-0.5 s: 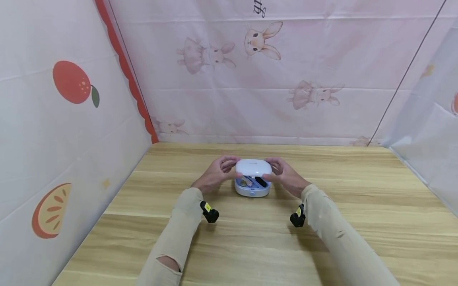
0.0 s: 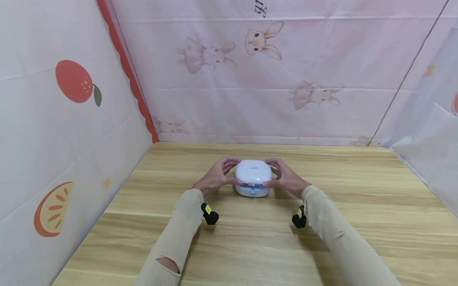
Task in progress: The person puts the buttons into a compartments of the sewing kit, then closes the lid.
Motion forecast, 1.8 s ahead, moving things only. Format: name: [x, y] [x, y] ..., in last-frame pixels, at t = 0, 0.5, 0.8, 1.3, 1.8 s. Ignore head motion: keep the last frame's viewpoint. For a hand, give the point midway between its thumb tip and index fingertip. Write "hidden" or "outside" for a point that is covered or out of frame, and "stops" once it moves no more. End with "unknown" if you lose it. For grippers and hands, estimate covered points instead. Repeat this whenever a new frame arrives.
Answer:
left hand: [238, 171] [238, 173] [241, 169] [247, 174] [248, 175]

